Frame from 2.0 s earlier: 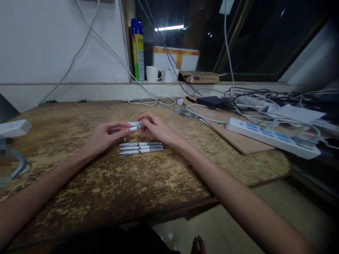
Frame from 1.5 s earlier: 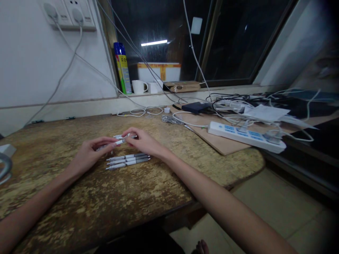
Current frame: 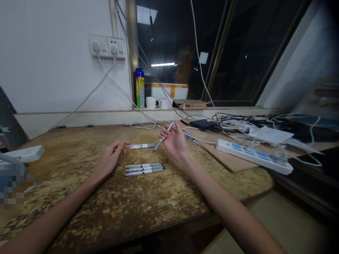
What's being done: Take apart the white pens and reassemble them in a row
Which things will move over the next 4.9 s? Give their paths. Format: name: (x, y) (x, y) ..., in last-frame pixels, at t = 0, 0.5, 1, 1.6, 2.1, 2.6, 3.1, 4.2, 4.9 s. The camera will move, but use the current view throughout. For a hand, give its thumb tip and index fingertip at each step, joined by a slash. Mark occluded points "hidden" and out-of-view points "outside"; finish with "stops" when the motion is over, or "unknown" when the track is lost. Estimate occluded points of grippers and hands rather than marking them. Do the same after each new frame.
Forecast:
white pen with grey grip: (164, 136) (165, 136) (166, 135) (166, 135) (163, 134) (139, 150) (143, 159) (144, 163) (144, 163)
left hand: (125, 143)/(130, 145) (127, 145)/(132, 147) (128, 145)/(133, 148) (129, 146)/(133, 149) (129, 145)/(132, 143) (138, 151)/(139, 146) (133, 160)/(135, 160) (131, 155)/(131, 154) (132, 153)/(133, 153)
right hand: (174, 118)/(169, 128) (177, 120)/(174, 128) (179, 119)/(173, 125) (178, 120)/(173, 126) (168, 122)/(168, 126) (141, 148)/(140, 149) (148, 160)/(149, 162) (154, 148)/(153, 147) (154, 147)/(152, 146)

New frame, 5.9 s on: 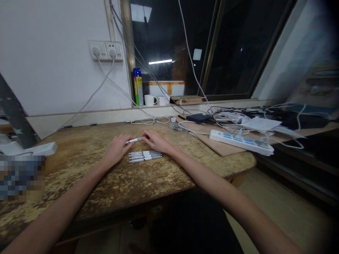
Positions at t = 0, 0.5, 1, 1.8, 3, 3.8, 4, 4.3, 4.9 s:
right hand: (142, 139)/(141, 139) (146, 136)/(146, 142) (144, 136)/(145, 141) (144, 139)/(143, 139) (143, 143)/(142, 142) (143, 143)/(141, 145) (142, 143)/(141, 146) (140, 141)/(140, 145) (144, 141)/(143, 143)

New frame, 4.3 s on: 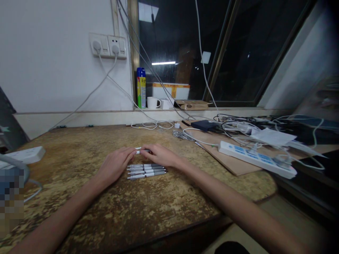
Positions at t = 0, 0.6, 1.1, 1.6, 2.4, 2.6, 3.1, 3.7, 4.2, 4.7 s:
white pen with grey grip: (140, 152) (141, 152) (142, 152) (141, 151) (135, 149) (135, 150) (128, 147) stops
left hand: (136, 154)/(138, 154) (137, 154)/(139, 156) (138, 154)/(140, 155) (135, 154)/(138, 155) (134, 151)/(139, 148) (136, 152)/(141, 149) (131, 149)/(131, 145) stops
right hand: (141, 152)/(141, 156) (146, 152)/(144, 154) (145, 153)/(144, 152) (147, 152)/(145, 148) (154, 142)/(153, 143) (149, 147)/(149, 150) (157, 137)/(155, 143) (156, 141)/(156, 140) (156, 142)/(155, 141) (158, 138)/(157, 143)

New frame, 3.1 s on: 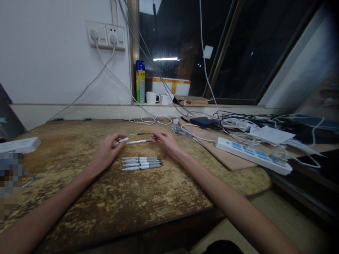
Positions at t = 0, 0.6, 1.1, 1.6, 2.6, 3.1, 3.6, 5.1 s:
white pen with grey grip: (123, 140) (124, 142) (125, 141) (125, 140) (127, 140) (127, 139) (127, 139) (130, 141)

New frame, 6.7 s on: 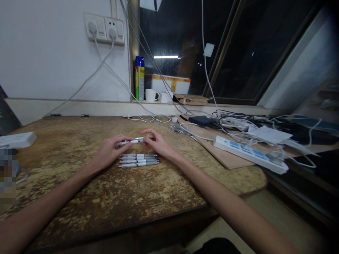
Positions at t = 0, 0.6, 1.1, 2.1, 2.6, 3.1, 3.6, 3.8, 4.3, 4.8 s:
white pen with grey grip: (134, 142) (135, 142) (134, 141) (130, 141) (135, 139) (159, 134) (162, 132) stops
left hand: (133, 144)/(136, 141) (135, 144)/(138, 141) (135, 144)/(138, 141) (136, 142)/(135, 136) (138, 141)/(140, 139) (129, 134)/(132, 137) (128, 137)/(132, 139) stops
right hand: (143, 139)/(141, 135) (142, 139)/(140, 138) (142, 140)/(140, 139) (142, 137)/(140, 139) (138, 137)/(136, 135) (165, 117)/(164, 122) (171, 115)/(167, 123) stops

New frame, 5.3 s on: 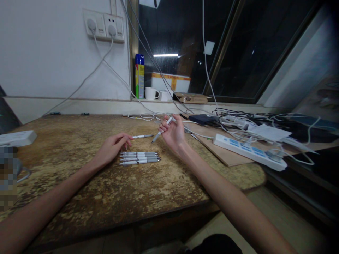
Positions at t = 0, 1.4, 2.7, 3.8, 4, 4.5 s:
white pen with grey grip: (163, 130) (160, 128) (139, 150) stops
left hand: (130, 137)/(133, 141) (131, 136)/(134, 137) (129, 150)/(130, 152) (138, 138)/(137, 137) (138, 136)/(137, 136) (138, 137)/(137, 140)
right hand: (173, 114)/(168, 118) (163, 116)/(161, 119) (144, 150)/(146, 154) (153, 139)/(155, 146) (155, 135)/(154, 138) (150, 140)/(149, 140)

